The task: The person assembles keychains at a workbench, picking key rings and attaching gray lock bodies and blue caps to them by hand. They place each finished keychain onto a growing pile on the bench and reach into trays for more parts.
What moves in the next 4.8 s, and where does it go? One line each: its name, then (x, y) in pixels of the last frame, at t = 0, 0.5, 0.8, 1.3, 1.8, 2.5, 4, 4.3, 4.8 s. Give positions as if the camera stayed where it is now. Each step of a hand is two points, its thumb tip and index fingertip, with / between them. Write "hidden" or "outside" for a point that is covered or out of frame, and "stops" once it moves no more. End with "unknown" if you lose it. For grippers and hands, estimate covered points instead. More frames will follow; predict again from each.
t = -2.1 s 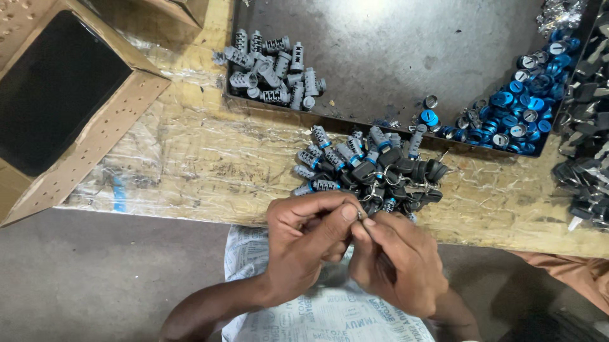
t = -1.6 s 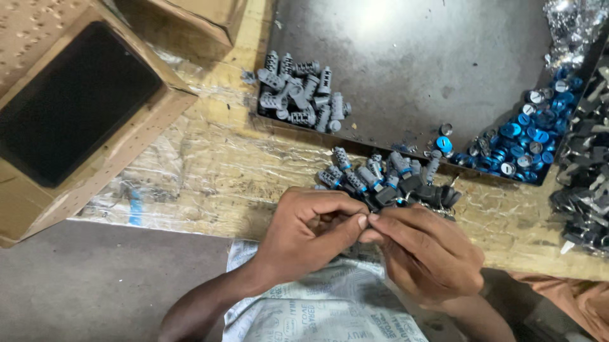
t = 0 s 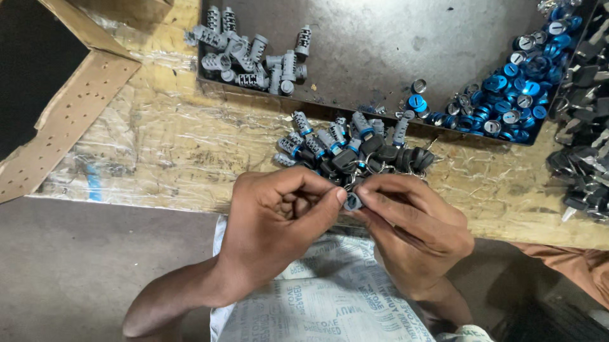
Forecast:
bunch of black keys with lock cylinders: (354, 152) (354, 152) (354, 152) (354, 152) (354, 152) (354, 152) (364, 174) (356, 169) (350, 157)
gray lock cylinder: (352, 201) (353, 210) (348, 202) (326, 206) (295, 182) (351, 219) (324, 190) (327, 170) hidden
blue lock cap: hidden hidden hidden hidden hidden (372, 201) (329, 190) (333, 167) (342, 161)
left hand: (340, 198)/(336, 204) (342, 207)/(333, 215) (341, 202)/(336, 195) (319, 199)/(323, 188) (290, 178)/(292, 167) (341, 221)/(345, 212) (327, 189)/(331, 176) (335, 174)/(343, 159) (329, 176)/(343, 143)
right hand: (354, 207)/(364, 187) (352, 216)/(364, 195) (351, 216)/(359, 193) (351, 205)/(370, 177) (438, 72)/(444, 63) (385, 199)/(391, 194) (398, 203)/(402, 191) (393, 185)/(388, 160) (365, 177)/(356, 144)

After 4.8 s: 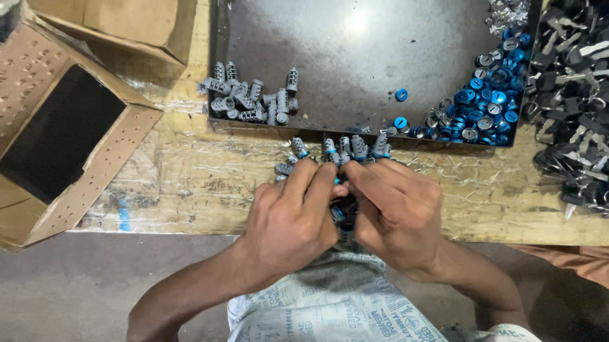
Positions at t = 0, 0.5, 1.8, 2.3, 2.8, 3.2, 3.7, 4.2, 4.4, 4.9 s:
bunch of black keys with lock cylinders: (343, 176) (352, 186) (355, 171) (343, 180) (326, 170) (327, 171) (336, 174) (327, 175) (327, 174) (323, 169)
left hand: (328, 195)/(335, 164) (348, 207)/(329, 150) (334, 157)/(330, 144) (310, 145)/(322, 138) (318, 194)/(313, 178) (317, 173)/(316, 153) (321, 167)/(310, 170) (278, 141)/(275, 152) (257, 149)/(261, 156) (237, 192)/(243, 193)
right hand: (359, 193)/(346, 164) (392, 203)/(409, 138) (395, 148)/(400, 124) (330, 198)/(330, 153) (356, 165)/(351, 136) (358, 163)/(352, 136) (347, 171)/(345, 136) (375, 180)/(365, 150) (392, 201)/(377, 177) (506, 19)/(508, 2)

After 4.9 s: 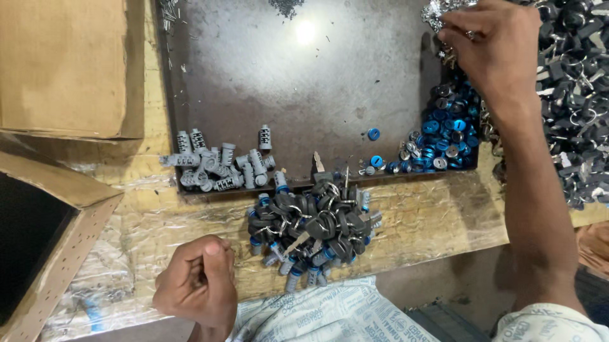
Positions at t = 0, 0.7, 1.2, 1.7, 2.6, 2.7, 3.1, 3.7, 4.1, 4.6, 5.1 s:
tiny metal lock shutter: hidden hidden (349, 275) hidden hidden hidden hidden (360, 253) (362, 262) (344, 247) hidden
left hand: (211, 243)/(217, 240) (279, 264)/(289, 257) (346, 282)/(351, 266) (271, 199)/(277, 176) (268, 232)/(267, 222) (246, 223)/(246, 215) (252, 227)/(256, 225) (342, 260)/(349, 255) (344, 270)/(350, 269) (334, 264)/(325, 263) (269, 214)/(272, 214)
right hand: (444, 38)/(444, 23) (410, 126)/(410, 123) (362, 275)/(355, 265) (389, 91)/(384, 92) (333, 63)/(327, 53) (320, 40)/(312, 29) (301, 31)/(300, 24) (379, 240)/(366, 239) (378, 250)/(365, 248) (364, 238)/(358, 231) (261, 9)/(230, 1)

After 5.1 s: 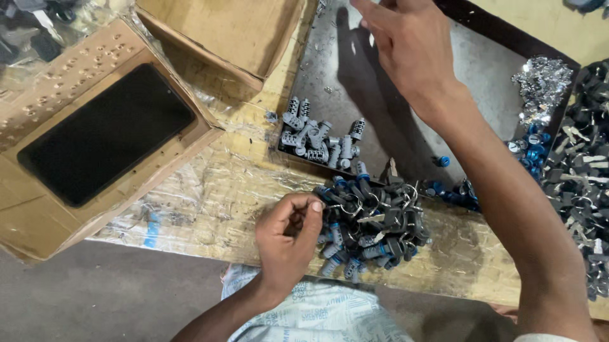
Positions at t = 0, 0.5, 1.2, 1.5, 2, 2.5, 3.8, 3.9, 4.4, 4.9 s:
gray lock cylinder: (358, 129) (358, 129) (358, 129) (358, 129) (358, 129) (358, 129) (371, 128) (410, 117) (396, 280) (391, 277)
tiny metal lock shutter: hidden hidden hidden hidden (364, 252) (365, 264) hidden hidden hidden hidden
left hand: (317, 206)/(319, 207) (323, 209)/(323, 212) (305, 186)/(309, 187) (297, 185)/(303, 189) (351, 250)/(362, 254) (353, 258)/(362, 259) (337, 242)/(342, 247) (338, 239)/(343, 246) (370, 263)/(379, 276) (365, 265)/(368, 271)
right hand: (383, 27)/(362, 12) (389, 40)/(370, 34) (337, 7)/(346, 1) (354, 13)/(360, 13) (364, 256)/(377, 253) (368, 269)/(381, 268) (385, 122)/(376, 106) (405, 121)/(398, 101) (389, 279)/(399, 255) (383, 279)/(400, 263)

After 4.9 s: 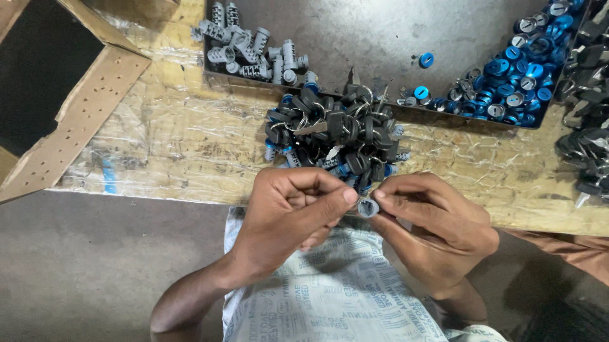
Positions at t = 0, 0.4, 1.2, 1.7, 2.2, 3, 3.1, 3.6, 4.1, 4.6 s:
bunch of black keys with lock cylinders: (333, 135) (333, 135) (333, 135) (333, 135) (333, 135) (333, 135) (321, 147) (335, 145) (330, 145) (337, 137)
gray lock cylinder: (367, 206) (366, 202) (333, 201) (320, 202) (354, 232) (265, 188) (269, 181) (305, 182) (291, 165) hidden
blue lock cap: (425, 60) (425, 60) (425, 60) (463, 51) (362, 230) (269, 186) (273, 180) (311, 182) (301, 165) (303, 168)
left hand: (344, 198)/(350, 205) (351, 200)/(351, 197) (323, 205)/(325, 193) (315, 205)/(315, 188) (356, 236)/(354, 229) (272, 186)/(277, 173) (276, 179)/(278, 166) (320, 187)/(319, 169) (308, 165)/(309, 150) (294, 173)/(298, 152)
right hand: (370, 213)/(384, 192) (366, 212)/(384, 190) (378, 196)/(390, 186) (461, 62)/(465, 59) (368, 240)/(372, 223) (365, 157)/(374, 110) (355, 156)/(357, 118) (382, 191)/(376, 173) (366, 166)/(353, 142) (330, 176)/(303, 155)

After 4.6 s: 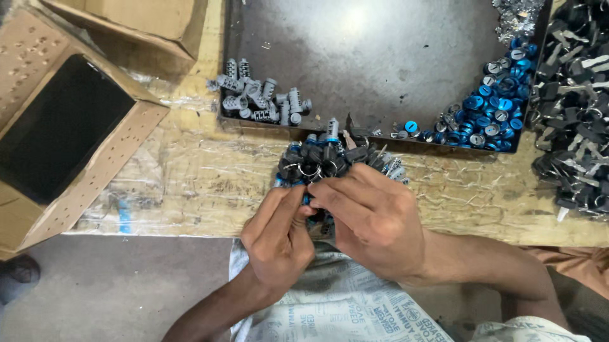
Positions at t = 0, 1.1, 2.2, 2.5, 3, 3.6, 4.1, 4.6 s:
tiny metal lock shutter: hidden hidden hidden hidden (358, 227) (354, 214) hidden hidden
left hand: (296, 203)/(300, 184) (332, 230)/(348, 229) (290, 186)/(296, 186) (280, 188)/(291, 193) (342, 226)/(346, 229) (347, 218)/(344, 215) (255, 173)/(266, 175) (265, 177)/(273, 179)
right hand: (331, 205)/(307, 188) (400, 179)/(405, 180) outside outside/(390, 1) (371, 234)/(368, 229) (360, 213)/(362, 208) (338, 33)/(334, 27) unknown

